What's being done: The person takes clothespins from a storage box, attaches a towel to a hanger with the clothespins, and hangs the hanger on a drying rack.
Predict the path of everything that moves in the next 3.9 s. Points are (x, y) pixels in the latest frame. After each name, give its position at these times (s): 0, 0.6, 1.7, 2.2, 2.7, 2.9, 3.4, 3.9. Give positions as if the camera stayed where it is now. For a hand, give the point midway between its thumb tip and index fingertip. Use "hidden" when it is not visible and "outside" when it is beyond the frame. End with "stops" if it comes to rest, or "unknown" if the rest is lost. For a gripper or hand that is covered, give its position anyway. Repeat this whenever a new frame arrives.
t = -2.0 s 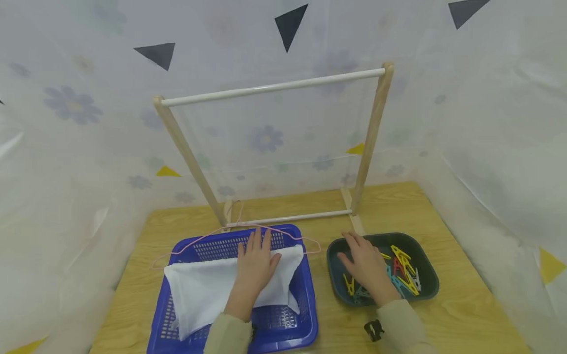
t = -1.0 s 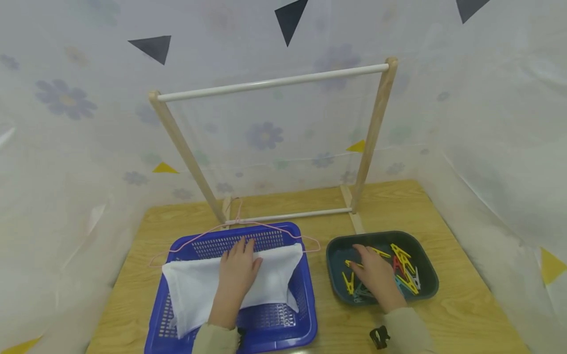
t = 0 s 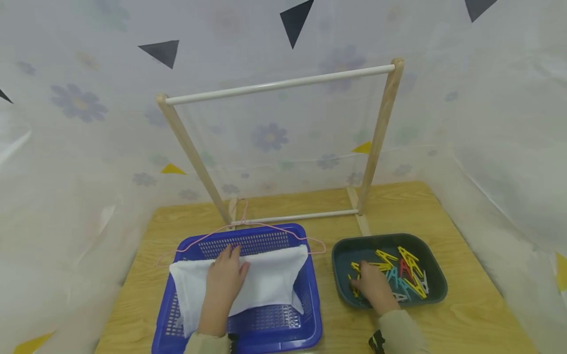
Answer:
left hand: (246, 256) (229, 261) (197, 281) (178, 297) (162, 308) (159, 311) (163, 306) (164, 306)

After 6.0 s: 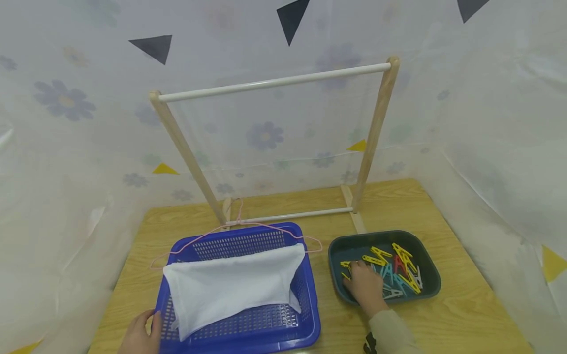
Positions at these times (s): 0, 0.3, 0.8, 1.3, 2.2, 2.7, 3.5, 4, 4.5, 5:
yellow clothespin: (346, 265) (346, 264) (345, 266) (346, 266) (346, 263) (347, 261) (348, 256) (347, 252) stops
left hand: (156, 313) (156, 313) (157, 314) (157, 314) (155, 300) (154, 289) (161, 277) (163, 269) (167, 261) (176, 252)
right hand: (351, 276) (350, 276) (350, 275) (350, 271) (347, 262) (348, 260) (348, 254) (347, 251) (344, 249) (342, 247)

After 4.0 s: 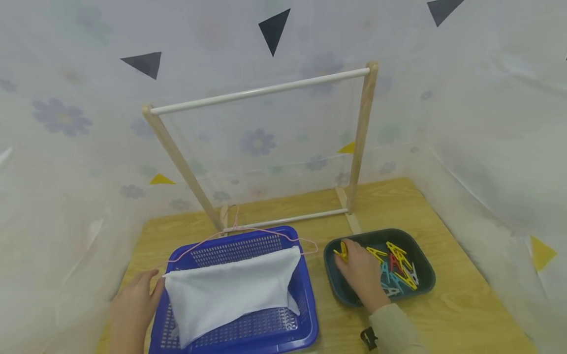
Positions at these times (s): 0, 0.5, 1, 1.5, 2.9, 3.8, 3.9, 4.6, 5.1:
yellow clothespin: (342, 252) (340, 251) (338, 250) (336, 248) (330, 245) (321, 247) (321, 247) (317, 248) (312, 250)
left hand: (161, 276) (166, 268) (174, 258) (181, 252) (196, 245) (204, 244) (205, 243) (208, 244) (211, 242)
right hand: (342, 250) (339, 248) (336, 247) (336, 246) (330, 242) (322, 245) (322, 245) (317, 247) (311, 249)

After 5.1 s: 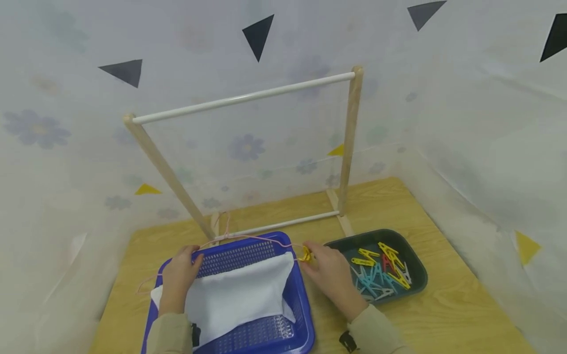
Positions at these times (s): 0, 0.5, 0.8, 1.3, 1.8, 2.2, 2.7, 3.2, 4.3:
pink wire hanger: (226, 239) (224, 240) (224, 240) (225, 239) (221, 239) (216, 242) (216, 243) (213, 248) (193, 239)
white towel: (225, 299) (225, 298) (225, 298) (225, 298) (225, 299) (224, 302) (224, 305) (222, 307) (213, 279)
yellow clothespin: (306, 255) (298, 259) (297, 261) (297, 262) (296, 262) (296, 264) (297, 266) (297, 266) (300, 252)
left hand: (202, 252) (202, 251) (205, 248) (207, 243) (207, 241) (205, 244) (206, 249) (203, 253) (179, 251)
right hand: (305, 255) (296, 258) (294, 259) (294, 259) (293, 259) (292, 261) (293, 263) (294, 264) (303, 251)

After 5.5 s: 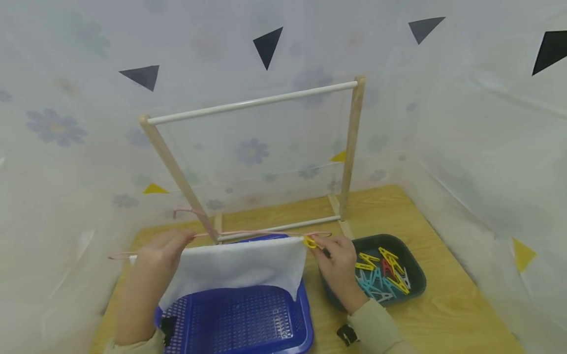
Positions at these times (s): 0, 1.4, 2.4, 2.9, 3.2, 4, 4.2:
pink wire hanger: (215, 236) (224, 235) (228, 231) (216, 231) (201, 234) (191, 258) (197, 265)
white towel: (223, 266) (226, 269) (232, 265) (225, 268) (217, 270) (208, 295) (212, 299)
yellow clothespin: (309, 242) (302, 239) (310, 235) (304, 235) (295, 235) (290, 265) (292, 273)
left hand: (193, 238) (205, 233) (207, 229) (195, 232) (179, 237) (165, 256) (172, 265)
right hand: (313, 241) (304, 241) (312, 239) (316, 240) (332, 240) (344, 243) (345, 245)

